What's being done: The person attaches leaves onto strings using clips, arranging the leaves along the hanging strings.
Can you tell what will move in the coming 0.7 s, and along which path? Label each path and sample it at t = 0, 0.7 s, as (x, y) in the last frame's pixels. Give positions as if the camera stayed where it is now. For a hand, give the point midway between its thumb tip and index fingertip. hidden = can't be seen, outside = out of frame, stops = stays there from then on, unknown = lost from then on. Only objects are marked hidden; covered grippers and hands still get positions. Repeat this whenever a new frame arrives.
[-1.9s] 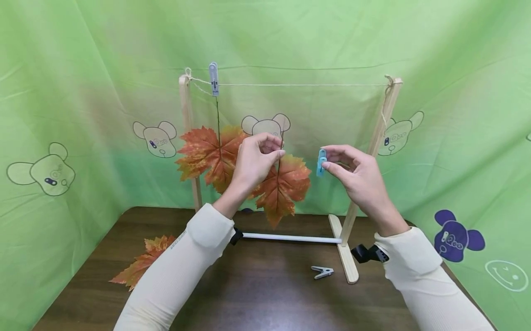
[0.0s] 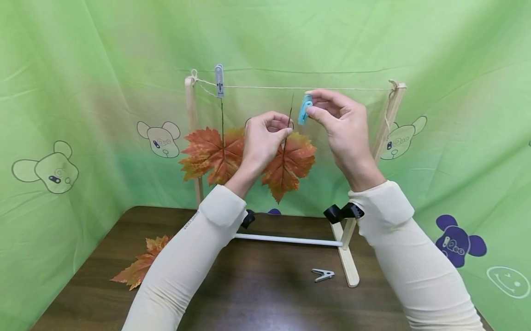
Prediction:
turquoise clothespin: (305, 109) (300, 87)
right hand: (320, 100) (315, 76)

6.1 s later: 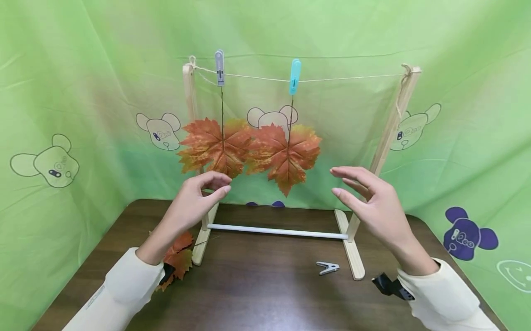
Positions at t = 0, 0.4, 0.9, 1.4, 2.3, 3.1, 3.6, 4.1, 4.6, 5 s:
left hand: (246, 185) (237, 200) (225, 218) (216, 227) (216, 239) (217, 245) stops
right hand: (346, 180) (349, 196) (347, 213) (343, 226) (335, 251) (335, 262) (333, 266) stops

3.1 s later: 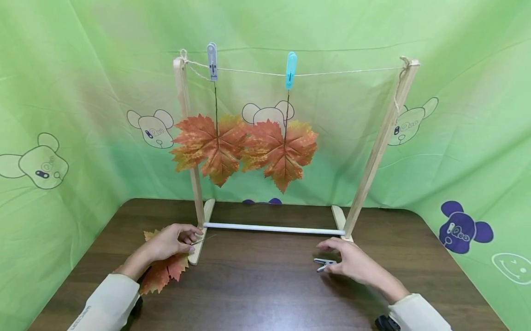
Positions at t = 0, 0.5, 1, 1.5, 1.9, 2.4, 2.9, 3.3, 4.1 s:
orange maple leaf: (163, 265) (163, 265) (164, 265) (165, 266) (165, 266) (164, 271) (166, 270) (166, 268) (179, 255)
gray clothespin: (324, 264) (324, 264) (324, 263) (322, 263) (322, 262) (320, 255) (321, 248) (321, 245) (324, 236)
left hand: (213, 244) (215, 243) (215, 244) (214, 244) (215, 243) (215, 243) (215, 240) (216, 236) (233, 227)
right hand: (333, 259) (331, 262) (329, 264) (329, 266) (331, 265) (332, 260) (333, 253) (333, 249) (335, 237)

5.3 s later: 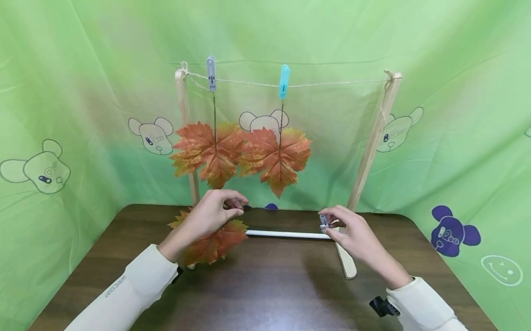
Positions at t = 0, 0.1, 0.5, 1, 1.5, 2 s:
orange maple leaf: (212, 239) (216, 237) (238, 228) (263, 216) (285, 208) (303, 197)
gray clothespin: (324, 222) (325, 220) (329, 216) (331, 211) (334, 206) (343, 199)
left hand: (261, 210) (265, 207) (284, 199) (305, 184) (321, 166) (336, 150)
right hand: (335, 223) (336, 222) (339, 218) (341, 214) (343, 208) (354, 199)

